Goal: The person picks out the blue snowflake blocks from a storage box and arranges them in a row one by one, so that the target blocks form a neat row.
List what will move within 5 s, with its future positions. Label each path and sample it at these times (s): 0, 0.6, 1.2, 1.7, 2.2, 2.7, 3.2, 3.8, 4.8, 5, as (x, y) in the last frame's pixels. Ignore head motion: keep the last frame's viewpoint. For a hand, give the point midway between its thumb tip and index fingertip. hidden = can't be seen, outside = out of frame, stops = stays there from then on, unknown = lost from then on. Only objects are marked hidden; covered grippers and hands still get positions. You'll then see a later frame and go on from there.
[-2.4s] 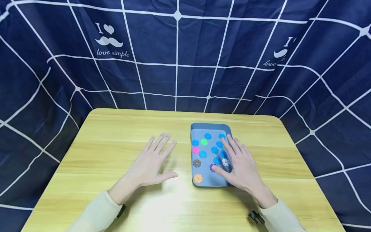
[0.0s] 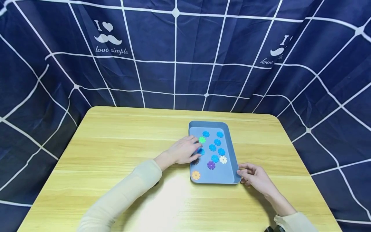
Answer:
blue snowflake block: (201, 151) (201, 151) (202, 154) (202, 155) (202, 156) (200, 154) (194, 146) (181, 143) (179, 147) (178, 147)
left hand: (207, 152) (207, 152) (207, 155) (208, 155) (206, 155) (204, 152) (198, 146) (185, 142) (182, 145) (182, 146)

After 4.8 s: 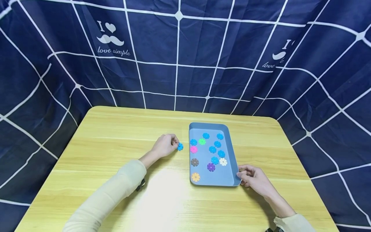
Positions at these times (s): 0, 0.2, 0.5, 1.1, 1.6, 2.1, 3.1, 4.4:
left hand: (183, 145) (183, 146) (183, 145) (191, 140) (199, 138) (200, 140) (201, 143) (204, 144)

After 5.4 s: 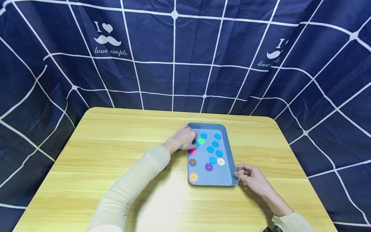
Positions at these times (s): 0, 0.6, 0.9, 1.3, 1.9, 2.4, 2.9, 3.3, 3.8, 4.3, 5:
blue snowflake block: (196, 144) (197, 143) (197, 143) (199, 143) (199, 141) (194, 133) (177, 134) (170, 140) (167, 146) stops
left hand: (202, 146) (204, 144) (204, 144) (204, 144) (204, 140) (198, 133) (181, 134) (173, 139) (171, 145) stops

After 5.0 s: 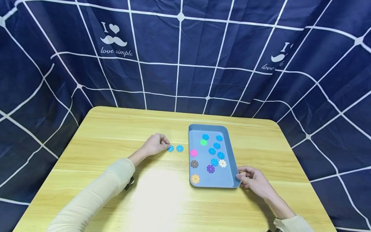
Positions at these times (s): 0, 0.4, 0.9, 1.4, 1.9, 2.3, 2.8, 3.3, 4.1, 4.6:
left hand: (175, 147) (187, 140) (203, 138) (209, 137) stops

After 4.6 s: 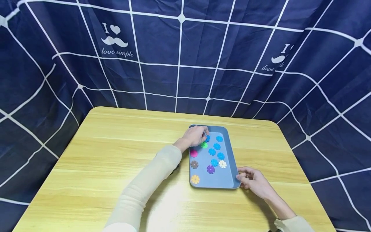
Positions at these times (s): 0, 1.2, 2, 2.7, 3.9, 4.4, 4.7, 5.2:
blue snowflake block: (207, 139) (187, 135) (169, 142) (161, 147) stops
left hand: (212, 137) (190, 134) (172, 141) (165, 147) (164, 146) (171, 142) (184, 142) (204, 146)

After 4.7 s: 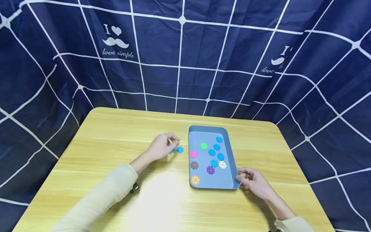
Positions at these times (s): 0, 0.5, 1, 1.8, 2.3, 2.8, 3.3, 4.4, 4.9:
blue snowflake block: (212, 153) (212, 153) (212, 153) (212, 153) (212, 152) (212, 153) (212, 152) (207, 148) (200, 145)
left hand: (184, 143) (204, 147) (217, 150) (220, 152) (220, 153) (219, 153) (219, 153) (213, 147) (204, 144)

